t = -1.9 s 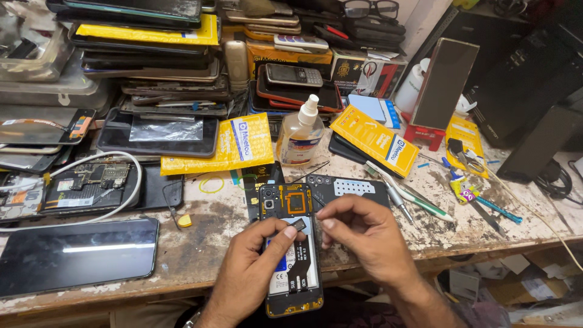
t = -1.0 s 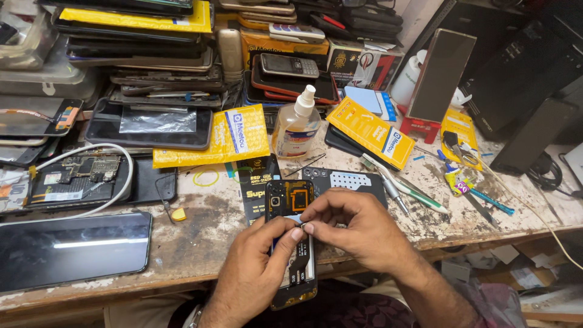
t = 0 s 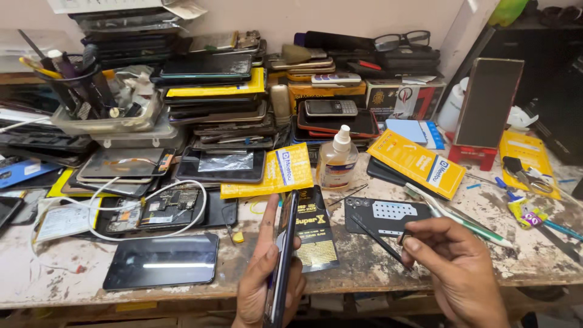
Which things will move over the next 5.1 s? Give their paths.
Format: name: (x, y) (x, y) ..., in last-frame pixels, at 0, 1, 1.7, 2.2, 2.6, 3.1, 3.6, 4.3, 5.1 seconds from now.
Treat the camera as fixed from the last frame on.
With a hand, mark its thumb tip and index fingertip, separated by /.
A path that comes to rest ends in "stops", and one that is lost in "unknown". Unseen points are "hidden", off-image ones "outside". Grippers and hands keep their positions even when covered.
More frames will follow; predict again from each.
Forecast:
opened smartphone with exposed battery: (281, 260) outside outside outside outside outside (324, 313) (277, 239) (256, 241)
black phone back cover with dotted white patch: (388, 217) (388, 217) (388, 217) (388, 217) (388, 217) (388, 217) (388, 217) (388, 217) (372, 219)
black pry stick: (378, 240) (378, 240) (378, 240) (378, 240) (378, 240) (378, 240) (378, 240) (376, 222) (334, 239)
left hand: (268, 247)/(270, 199) outside/(361, 283) outside/(362, 287) outside/(363, 293) outside/(361, 296) outside/(363, 294) (313, 317)/(324, 258) (277, 243)/(233, 196) (254, 243)/(209, 203)
right hand: (413, 244)/(411, 228) (377, 299)/(379, 285) (382, 296)/(373, 290) (384, 303)/(377, 299) (385, 317)/(376, 307) (383, 318)/(377, 307) (365, 302)/(367, 271) (369, 246)/(375, 231) (379, 232)/(374, 190)

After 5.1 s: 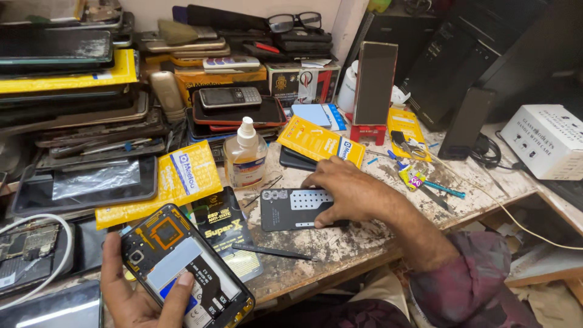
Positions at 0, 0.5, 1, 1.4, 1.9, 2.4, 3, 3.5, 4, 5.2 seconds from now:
opened smartphone with exposed battery: (187, 271) (188, 271) (181, 273) (183, 266) (239, 282) (242, 313) (241, 315) (250, 290) (237, 278) (191, 262)
black phone back cover with dotted white patch: (304, 209) (310, 196) (347, 179) (348, 182) (280, 288) (280, 312) (284, 309) (295, 277) (338, 198) (314, 218)
small blue glue cap: (392, 154) (392, 154) (392, 154) (392, 154) (392, 154) (392, 154) (392, 154) (392, 154) (392, 154) (394, 141)
left hand: (183, 274)/(109, 241) (183, 276)/(111, 241) (173, 257)/(132, 231) (180, 252)/(166, 235) (266, 291)/(263, 273) (274, 304)/(274, 281) (273, 311)/(276, 291) (277, 287)/(275, 269) (242, 292)/(240, 269) (192, 263)/(151, 223)
right hand: (319, 226)/(307, 184) (332, 202)/(331, 184) (353, 188)/(342, 169) (354, 193)/(342, 174) (298, 288)/(297, 262) (291, 260)/(292, 250) (356, 161)/(365, 165) (320, 306)/(318, 247) (334, 238)/(345, 188) (406, 183)/(423, 168)

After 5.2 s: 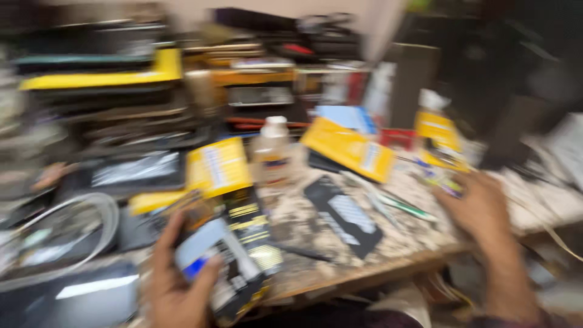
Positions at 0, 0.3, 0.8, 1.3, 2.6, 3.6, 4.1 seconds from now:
opened smartphone with exposed battery: (211, 257) (221, 254) (255, 276) (261, 282) (283, 290) (282, 289) (277, 289)
yellow glue tube: (444, 182) (464, 162) (325, 240) (371, 212) (289, 236) (301, 226) (308, 224)
small blue glue cap: (425, 150) (423, 147) (270, 266) (259, 289) (292, 313) (291, 311) (283, 310)
left hand: (212, 258)/(176, 217) (228, 253)/(185, 206) (264, 272)/(262, 247) (271, 284)/(271, 277) (305, 311)/(297, 299) (302, 309)/(296, 297) (296, 309)/(289, 294)
right hand: (435, 193)/(454, 178) (446, 173)/(458, 168) (329, 253)/(325, 227) (365, 228)/(361, 212) (298, 247)/(295, 228) (311, 237)/(307, 220) (313, 236)/(312, 217)

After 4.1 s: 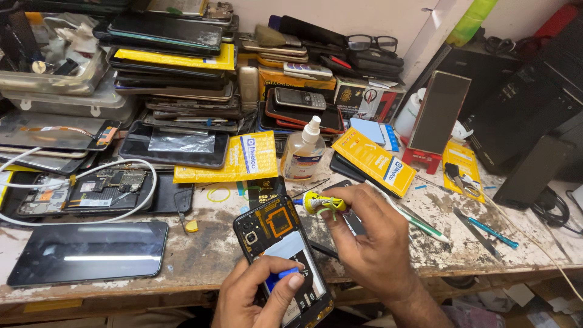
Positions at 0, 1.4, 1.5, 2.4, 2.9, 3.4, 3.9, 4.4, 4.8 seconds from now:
opened smartphone with exposed battery: (283, 261) (266, 250) (264, 249) (246, 228) (240, 226) (240, 224) (246, 219) stops
yellow glue tube: (322, 203) (317, 226) (316, 226) (327, 241) (332, 246) (322, 254) (313, 265) (300, 272) (296, 267)
small blue glue cap: (288, 273) (261, 248) (258, 245) (240, 229) (234, 227) (238, 227) (237, 229) hidden hidden
left hand: (297, 280)/(293, 268) (266, 251)/(274, 247) (265, 250)/(272, 245) (249, 232)/(257, 226) (242, 231)/(249, 225) (244, 230)/(251, 226) (248, 228)/(254, 230) (247, 230)/(253, 239) (247, 234)/(253, 243)
right hand: (325, 212)/(328, 194) (325, 235)/(323, 216) (326, 236)/(324, 217) (337, 250)/(334, 233) (341, 256)/(339, 238) (333, 261)/(329, 245) (326, 275)/(320, 251) (310, 279)/(307, 260) (309, 275)/(300, 254)

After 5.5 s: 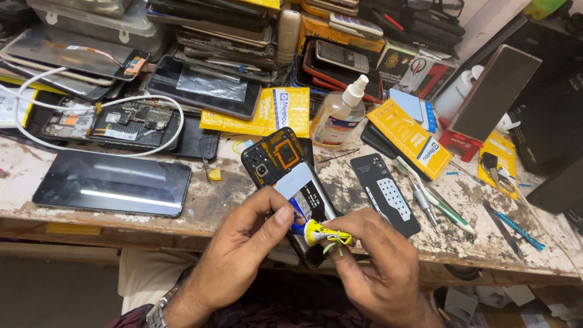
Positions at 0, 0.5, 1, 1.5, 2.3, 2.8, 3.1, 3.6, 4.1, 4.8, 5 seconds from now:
opened smartphone with exposed battery: (295, 196) (299, 206) (312, 223) (320, 236) (325, 246) (317, 242) (290, 214) (297, 210) (292, 213) (291, 211) (289, 220)
yellow glue tube: (324, 234) (325, 232) (322, 228) (324, 216) (333, 200) (346, 196) (358, 232) (359, 230) (350, 230) (351, 230) (337, 237)
left hand: (285, 215)/(292, 229) (280, 219)/(293, 231) (291, 249)/(294, 259) (307, 264)/(303, 273) (307, 275)/(304, 282) (301, 265)/(302, 267) (292, 237)/(293, 227) (299, 239)/(302, 227) (296, 239)/(299, 229) (293, 243)/(296, 233) (290, 244)/(292, 237)
right hand: (335, 245)/(331, 225) (331, 242)/(330, 221) (329, 236)/(329, 217) (330, 227)/(333, 207) (339, 210)/(342, 191) (344, 207)/(350, 189) (357, 241)/(365, 224) (356, 240)/(363, 221) (352, 237)/(353, 220) (350, 239)/(353, 220) (337, 247)/(341, 230)

